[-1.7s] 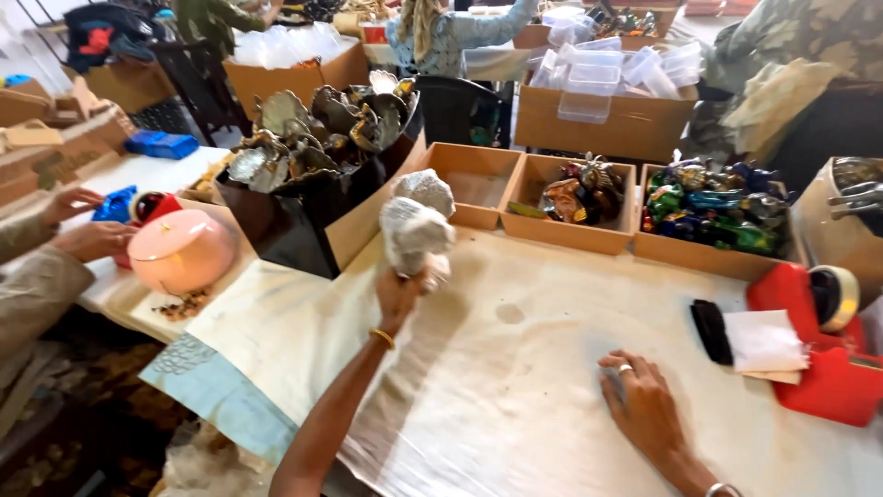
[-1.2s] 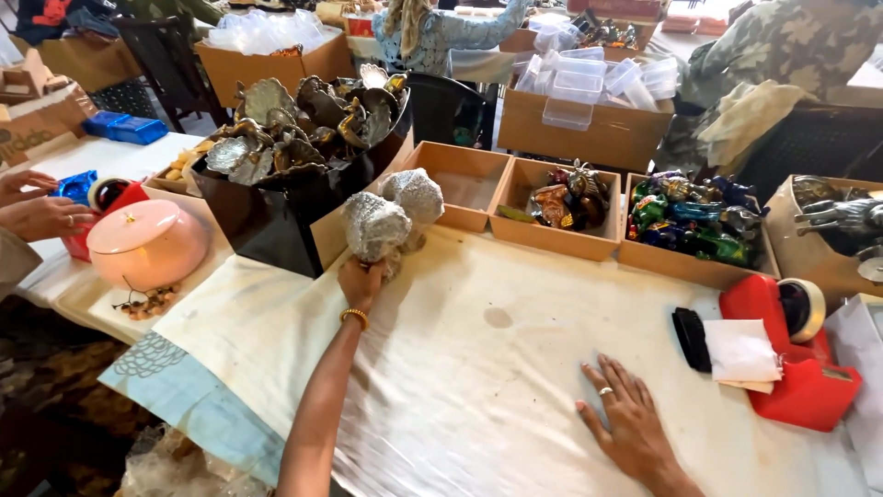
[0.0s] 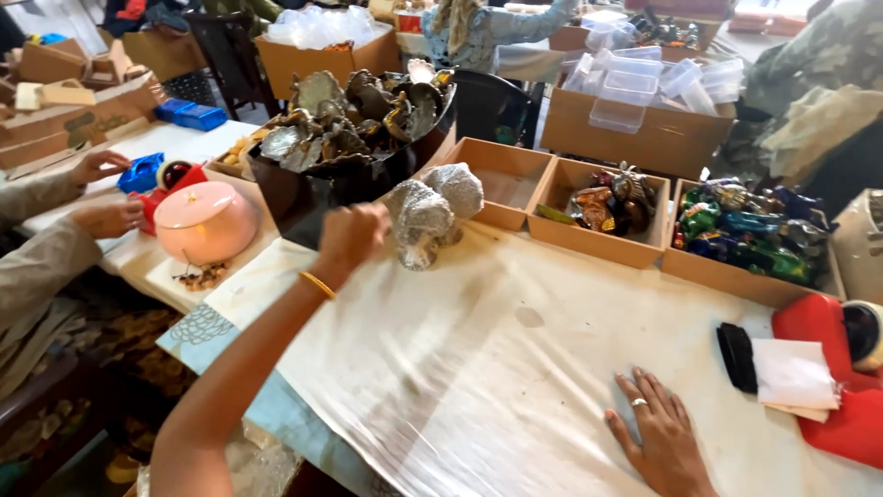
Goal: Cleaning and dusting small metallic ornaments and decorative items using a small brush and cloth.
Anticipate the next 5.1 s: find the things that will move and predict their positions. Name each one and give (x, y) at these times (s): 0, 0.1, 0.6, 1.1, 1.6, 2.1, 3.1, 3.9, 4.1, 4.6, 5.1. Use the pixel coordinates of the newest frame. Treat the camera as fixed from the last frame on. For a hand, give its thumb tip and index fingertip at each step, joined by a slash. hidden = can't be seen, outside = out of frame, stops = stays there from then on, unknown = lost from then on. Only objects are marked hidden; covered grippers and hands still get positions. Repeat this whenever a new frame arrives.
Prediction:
metal peacock figurine: hidden hidden (313, 139) (291, 144) (293, 146) (302, 149) (335, 144) (374, 108) (510, 176) (637, 345) (642, 335)
left hand: (387, 221)/(380, 221) (345, 167)/(341, 173) (351, 163)/(336, 159) (320, 154)/(320, 149) (339, 158)/(331, 156) (342, 134)/(343, 133) (330, 125)/(333, 121) (361, 87)/(364, 78) (513, 152)/(522, 138) (641, 319)/(658, 318) (638, 300)/(657, 287)
right hand: (611, 415)/(623, 376) (612, 417)/(624, 378) (618, 411)/(630, 374) (619, 412)/(629, 377) (623, 413)/(634, 377) (617, 414)/(628, 379) (622, 412)/(632, 377) (614, 410)/(627, 374) (624, 406)/(641, 372) (654, 402)/(713, 362) (622, 450)/(612, 411)

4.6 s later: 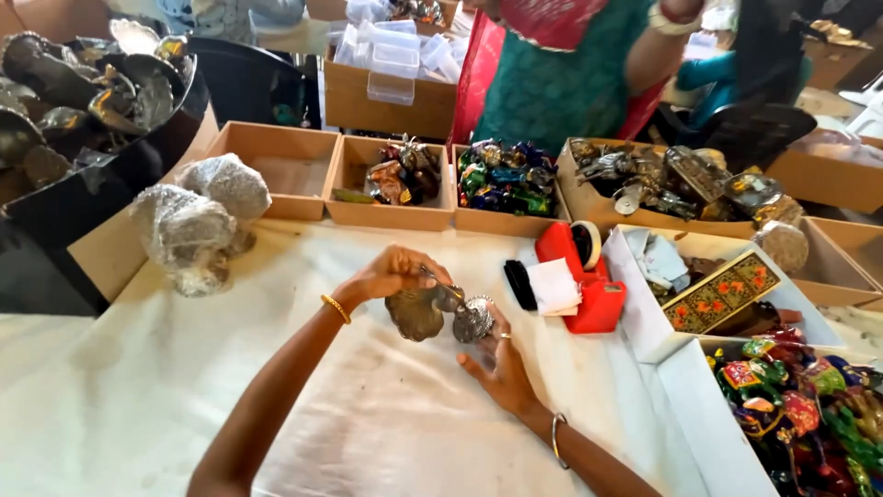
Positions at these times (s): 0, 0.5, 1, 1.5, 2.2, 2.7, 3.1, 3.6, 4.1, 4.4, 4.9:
metal peacock figurine: (435, 309) (437, 298) (422, 294) (431, 297) (427, 320) (422, 312) (440, 312) (433, 315) (427, 316) (427, 317) (428, 302)
black cleaning brush: (519, 284) (519, 284) (519, 284) (519, 284) (519, 284) (519, 284) (518, 277) (491, 286) (436, 306) (442, 310) (441, 313)
folded white cloth: (553, 286) (553, 286) (553, 286) (555, 283) (454, 278) (567, 267) (541, 304) stops
left hand: (432, 285)/(445, 280) (426, 268)/(438, 252) (480, 331)/(467, 293) (442, 320)/(454, 302) (400, 345)/(421, 330) (422, 342)/(401, 298) (431, 356)/(413, 291) (429, 338)/(394, 287) (430, 349)/(401, 288) (431, 349)/(401, 283) (436, 360)/(403, 282)
right hand: (459, 353)/(491, 303) (445, 407)/(429, 377) (516, 326)/(514, 319) (542, 317)/(553, 303) (504, 283)/(511, 255) (544, 285)/(544, 265) (498, 305)/(515, 281) (498, 311)/(514, 306) (453, 333)/(446, 299) (461, 326)/(455, 293) (458, 335)/(450, 301)

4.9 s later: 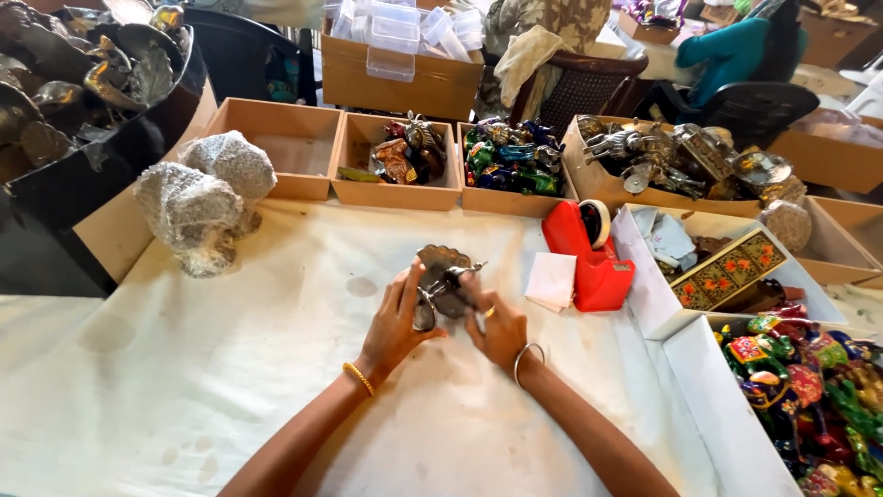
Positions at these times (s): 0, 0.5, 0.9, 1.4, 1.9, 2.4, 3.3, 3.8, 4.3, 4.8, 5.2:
metal peacock figurine: (440, 279) (439, 271) (437, 269) (442, 266) (457, 269) (452, 264) (445, 262) (441, 261) (439, 261) (435, 263) (449, 287)
black cleaning brush: (459, 289) (463, 288) (454, 309) (462, 294) (475, 281) (466, 288) (473, 277) (489, 268) (480, 276) (472, 286) (513, 267)
left hand: (447, 336)/(416, 259) (431, 316)/(434, 288) (422, 308)/(434, 291) (442, 325)/(430, 275) (434, 320)/(449, 283) (432, 312)/(422, 262) (435, 313)/(414, 262) (425, 312)/(409, 266) (421, 314)/(412, 264) (435, 314)/(409, 253) (443, 327)/(415, 268)
right hand: (467, 312)/(462, 278) (476, 311)/(477, 277) (469, 317)/(469, 283) (473, 316)/(475, 275) (474, 310)/(483, 268) (468, 314)/(474, 272) (474, 306)/(484, 268) (488, 295)/(503, 260) (484, 295)/(497, 264) (480, 304)/(486, 272) (516, 283)/(529, 253)

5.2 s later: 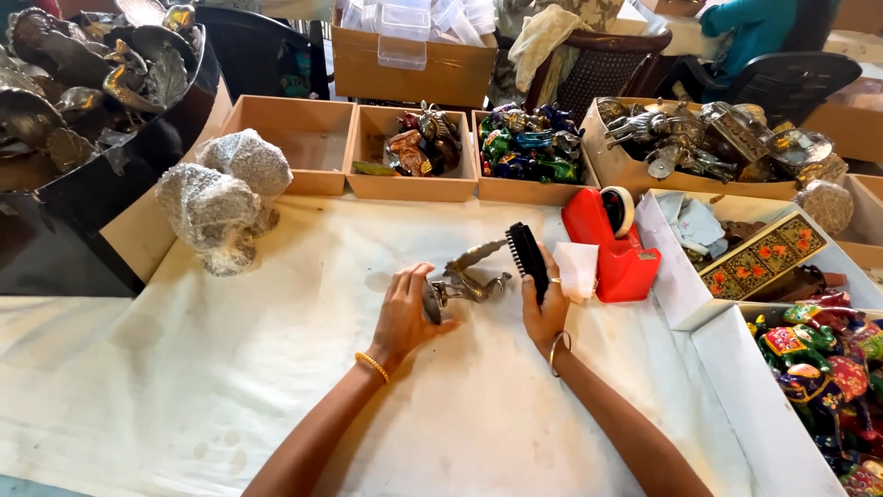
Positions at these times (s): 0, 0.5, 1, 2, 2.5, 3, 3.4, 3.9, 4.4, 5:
metal peacock figurine: (462, 280) (451, 268) (449, 267) (446, 280) (442, 279) (443, 277) (443, 277) (444, 274) (440, 262) (442, 273)
black cleaning brush: (527, 260) (507, 268) (501, 270) (478, 285) (475, 281) (477, 281) (477, 281) (483, 284) (488, 280) (479, 280)
left hand: (457, 321)/(428, 262) (448, 309)/(420, 268) stops
right hand: (530, 275)/(544, 244) (507, 280)/(516, 255) (503, 281)/(511, 256) (486, 301)/(491, 270) (485, 296)/(489, 264) (484, 300)/(492, 270) (484, 300)/(491, 270) (492, 293)/(500, 265) (494, 294)/(501, 265) (487, 296)/(491, 267)

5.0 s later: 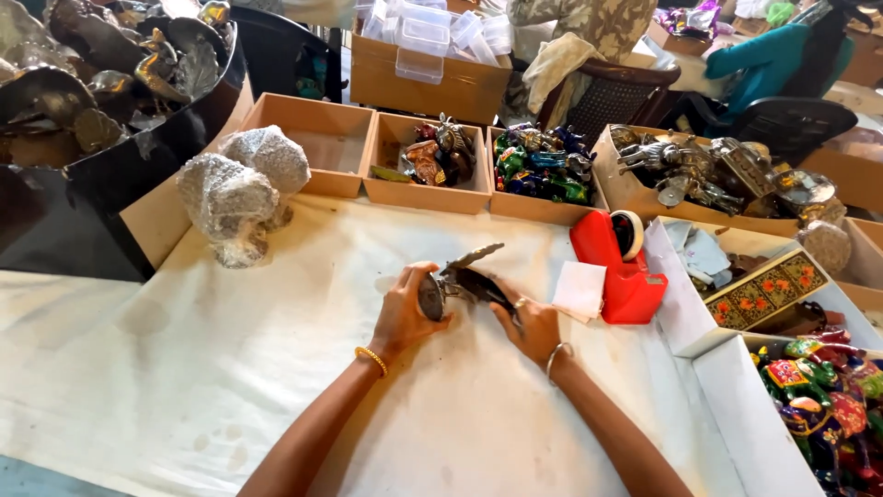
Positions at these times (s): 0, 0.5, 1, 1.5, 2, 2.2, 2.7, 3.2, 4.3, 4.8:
metal peacock figurine: (450, 280) (449, 279) (451, 273) (451, 264) (448, 263) (467, 279) (465, 295) (462, 296) stops
black cleaning brush: (484, 290) (478, 280) (490, 281) (488, 285) (497, 285) (497, 290) (500, 281) (493, 283) (489, 294) (492, 293)
left hand: (451, 314)/(435, 267) (448, 313)/(431, 267) (449, 312)/(428, 267) (456, 307)/(424, 268) (441, 285)/(418, 279) (436, 281)/(435, 298) (441, 278)/(436, 300) (473, 336)/(439, 278) (437, 303)/(427, 265) (438, 304)/(428, 267)
right hand: (492, 306)/(498, 277) (488, 294)/(492, 264) (498, 292)/(504, 264) (485, 306)/(493, 275) (499, 302)/(516, 274) (499, 305)/(513, 280) (502, 302)/(514, 277) (496, 304)/(507, 282) (496, 300)/(498, 272) (498, 300)/(497, 272)

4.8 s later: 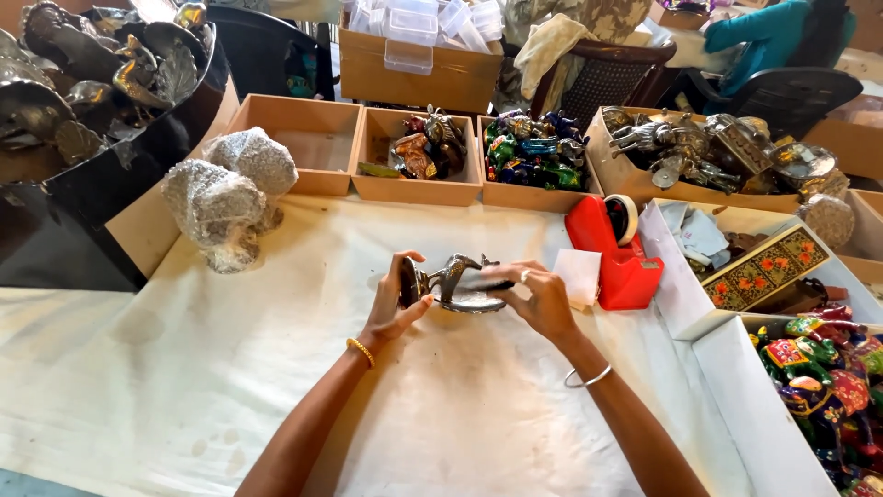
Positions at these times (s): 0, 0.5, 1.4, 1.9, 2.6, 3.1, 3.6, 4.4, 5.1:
black cleaning brush: (486, 283) (489, 259) (495, 265) (502, 260) (497, 257) (464, 286) (449, 275) (455, 270) (458, 268)
left hand: (431, 296)/(420, 259) (433, 295)/(421, 260) (432, 295)/(417, 266) (431, 296)/(415, 268) (431, 294)/(416, 266) (435, 298)/(410, 234) (439, 301)/(416, 233) stops
right hand: (491, 289)/(490, 262) (493, 282)/(496, 257) (505, 281)/(515, 257) (506, 282)/(514, 256) (504, 279)/(512, 251) (498, 292)/(473, 267) (468, 266)/(441, 253) (478, 261)/(449, 249) (485, 256)/(457, 243)

